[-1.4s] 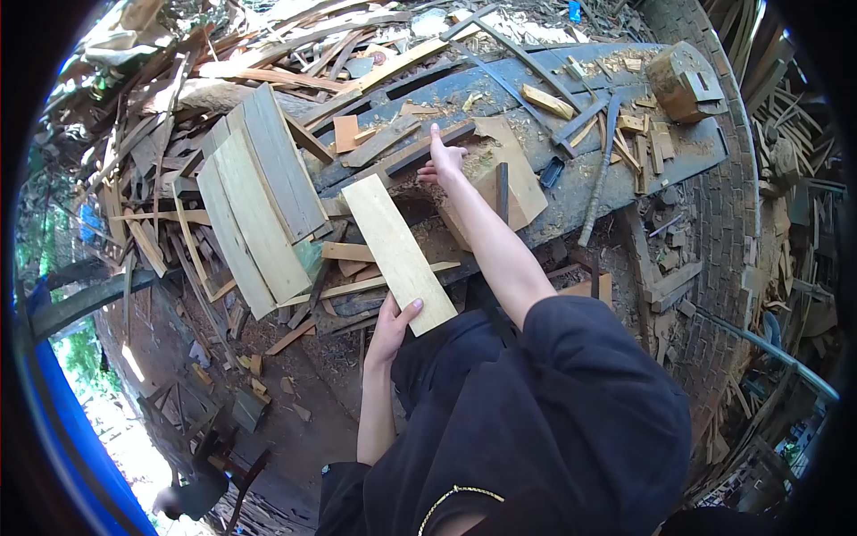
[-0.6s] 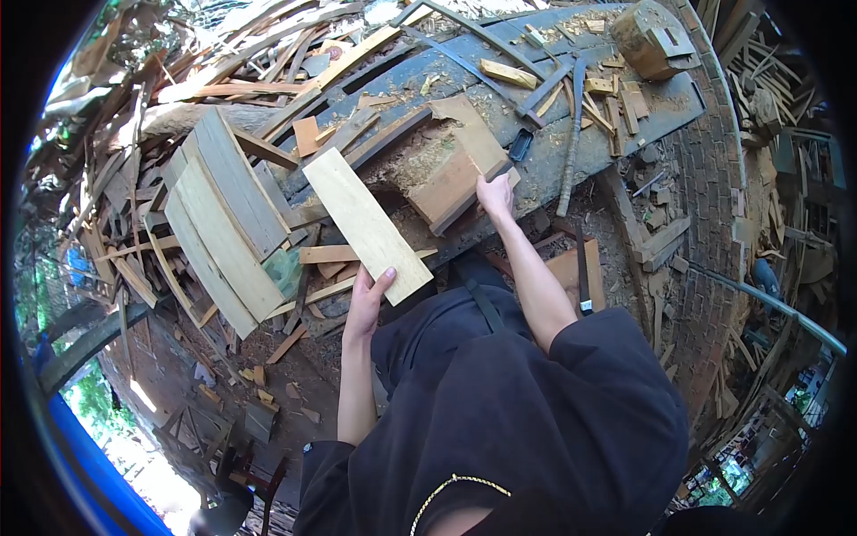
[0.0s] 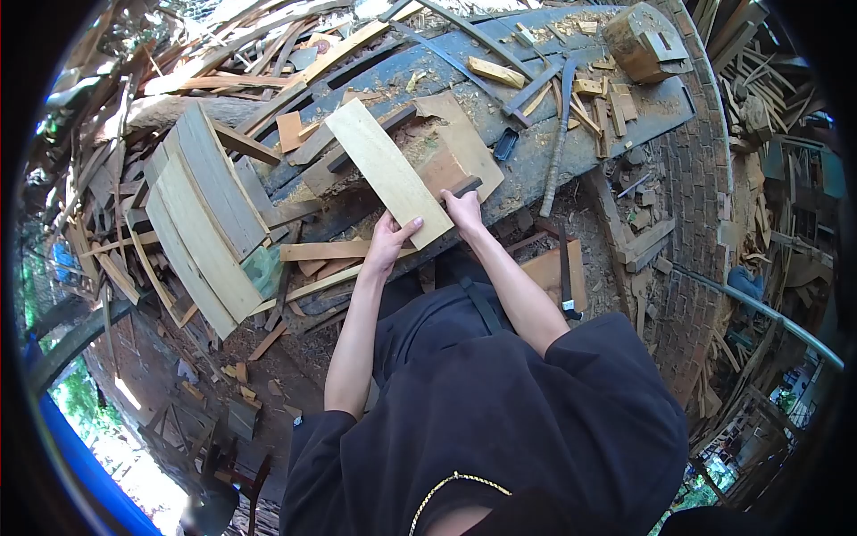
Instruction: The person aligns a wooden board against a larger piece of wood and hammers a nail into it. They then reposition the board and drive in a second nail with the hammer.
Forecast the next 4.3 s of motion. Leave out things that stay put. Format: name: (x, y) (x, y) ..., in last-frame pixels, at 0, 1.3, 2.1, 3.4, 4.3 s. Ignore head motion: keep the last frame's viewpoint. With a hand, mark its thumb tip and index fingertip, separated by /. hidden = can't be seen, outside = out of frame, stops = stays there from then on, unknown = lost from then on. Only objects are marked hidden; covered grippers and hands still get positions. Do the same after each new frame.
pale wooden board: (388, 172) (404, 142) (418, 157) hidden (430, 152)
dark wooden batten: (441, 205) (440, 221) (448, 236) (453, 234) (450, 226)
left hand: (420, 218)/(412, 201) (439, 184)/(427, 172) (452, 204)/(439, 192) unknown
right hand: (444, 190)/(464, 190) (469, 182)/(463, 187) (479, 195)/(473, 201) (490, 197)/(475, 191) (476, 204)/(476, 192)

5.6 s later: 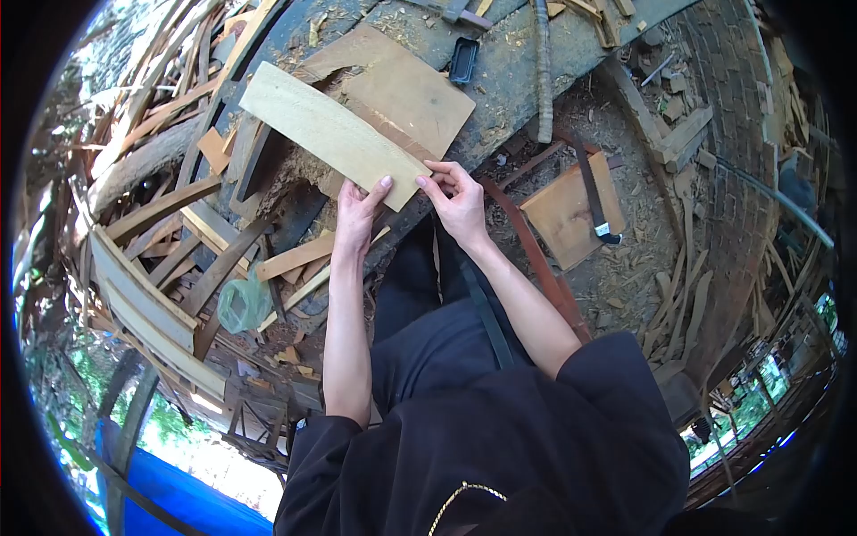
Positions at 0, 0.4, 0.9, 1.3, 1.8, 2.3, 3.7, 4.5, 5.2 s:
pale wooden board: (335, 133) (348, 141) (358, 147) (360, 149) (364, 151) (366, 153) (364, 152) (371, 158) (371, 157)
left hand: (391, 177)/(380, 159) (390, 177)/(378, 159) (387, 177)/(373, 158) (381, 175)/(369, 157) (378, 178)/(364, 160) (373, 181)/(359, 163) (374, 179)/(356, 165) (381, 176)/(369, 163) (377, 177)/(367, 163)

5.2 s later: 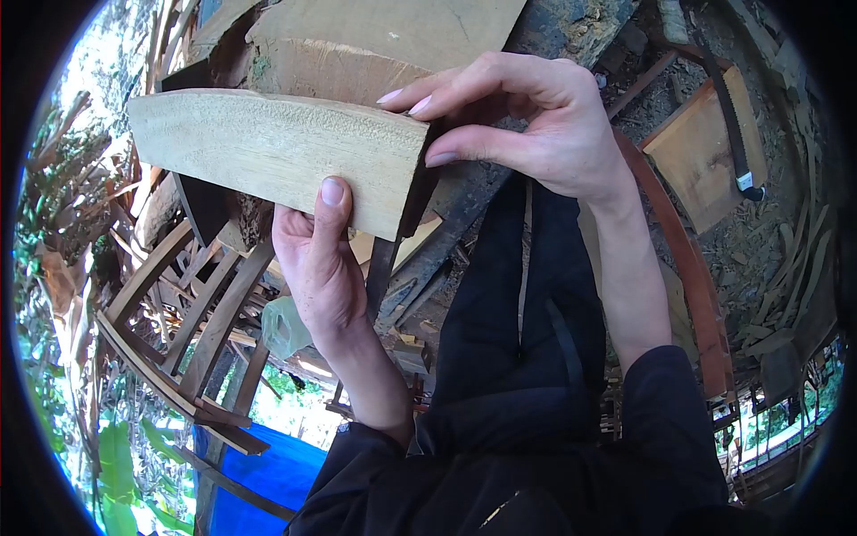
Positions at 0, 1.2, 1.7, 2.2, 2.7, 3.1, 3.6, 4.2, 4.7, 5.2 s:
pale wooden board: (279, 150) (278, 147) (280, 146) (277, 145) (272, 144) (270, 143) (264, 140) (261, 143) (261, 145) (256, 132)
left hand: (322, 181)/(320, 146) (328, 180)/(320, 147) (422, 230)/(376, 230) (409, 219)/(382, 225) (403, 227)/(374, 221) (414, 228)/(358, 218) (417, 214)/(376, 181) (412, 218)/(370, 189) (414, 218)/(371, 184) (410, 218)/(372, 182)
right hand: (437, 148)/(417, 116) (411, 154)/(422, 125) (409, 144)/(424, 127) (413, 143)/(427, 127) (413, 144)/(422, 127) (407, 144)/(423, 122) (407, 146)/(389, 102) (411, 143)/(408, 114) (436, 161)/(423, 120) (436, 165)/(425, 117)

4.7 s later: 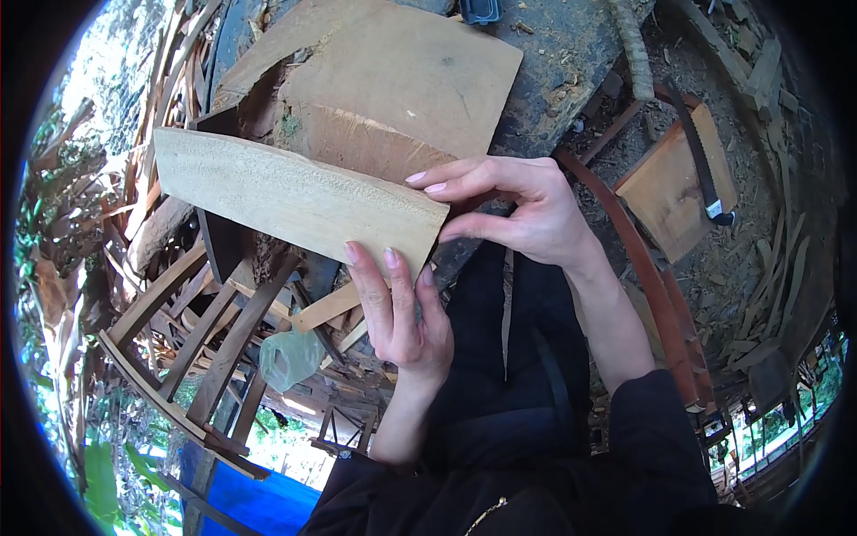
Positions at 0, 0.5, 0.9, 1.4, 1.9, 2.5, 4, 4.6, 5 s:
pale wooden board: (300, 201) (286, 190) (284, 152) (252, 186) stops
left hand: (423, 268)/(394, 242) (419, 268)/(396, 241) (417, 294)/(364, 265) (272, 350)/(276, 341) (287, 279)/(288, 281) (284, 276)/(273, 270) (283, 332)/(279, 326) (291, 338)/(284, 338) (291, 349)/(282, 348)
right hand: (447, 227)/(439, 197) (450, 233)/(444, 199) (438, 199)/(424, 175) (516, 164)/(509, 132) (665, 146)/(657, 134) (630, 151)/(629, 149) (683, 153)/(686, 163) (563, 225)/(573, 222) (587, 251)/(593, 250)

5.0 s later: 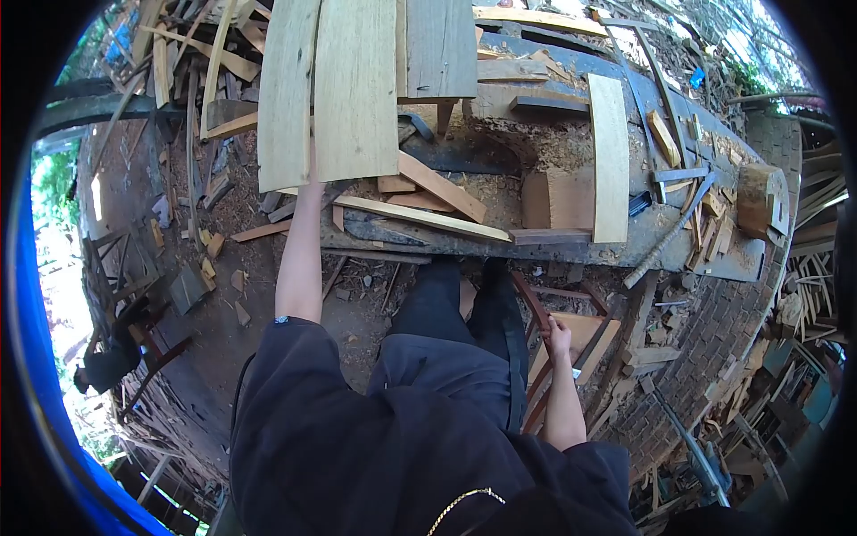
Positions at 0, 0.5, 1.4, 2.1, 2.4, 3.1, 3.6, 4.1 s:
left hand: (320, 147)/(311, 135) (350, 150)/(343, 137) (352, 136)/(344, 120) (347, 137)/(337, 119) (356, 146)/(344, 128) (365, 153)/(361, 141) (365, 148)/(360, 137) (355, 142)/(347, 135)

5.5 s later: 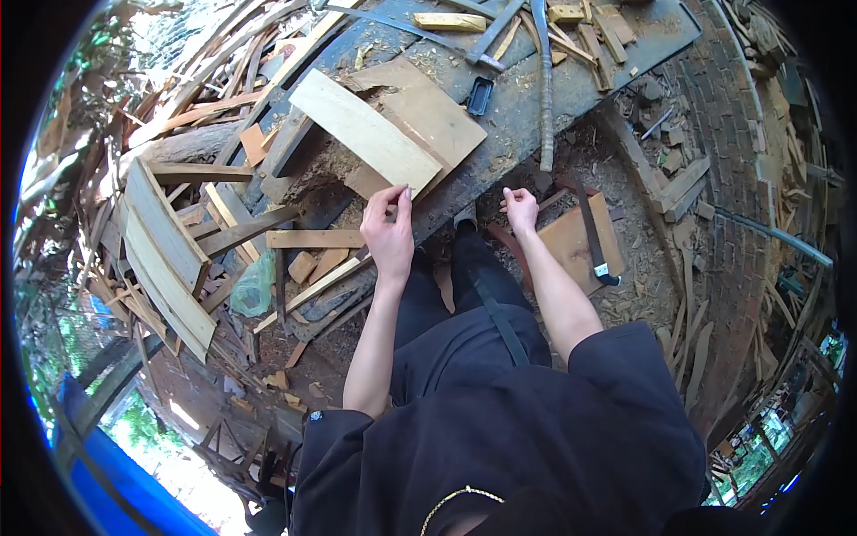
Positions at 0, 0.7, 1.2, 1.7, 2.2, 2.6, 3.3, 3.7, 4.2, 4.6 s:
small metal nail: (406, 188) (431, 164) (431, 163) (441, 164) (444, 164) (442, 165) (439, 166) (436, 166) hidden hidden
left hand: (405, 193)/(402, 189) (429, 166)/(424, 162) (431, 165)/(424, 161) (438, 167)/(434, 163) (439, 167)/(435, 163) (439, 169)/(435, 164) (434, 169)/(430, 166) (432, 173)/(425, 170) (417, 180)/(411, 170) (413, 187)/(410, 183)
right hand: (505, 187)/(506, 196) (540, 225)/(539, 232) (513, 170)/(511, 174) (452, 166)/(451, 162) (453, 167)/(452, 163) (451, 166)/(451, 162) (445, 167)/(445, 160) (442, 167)/(441, 163) (335, 182)/(338, 176) (276, 272)/(281, 274)

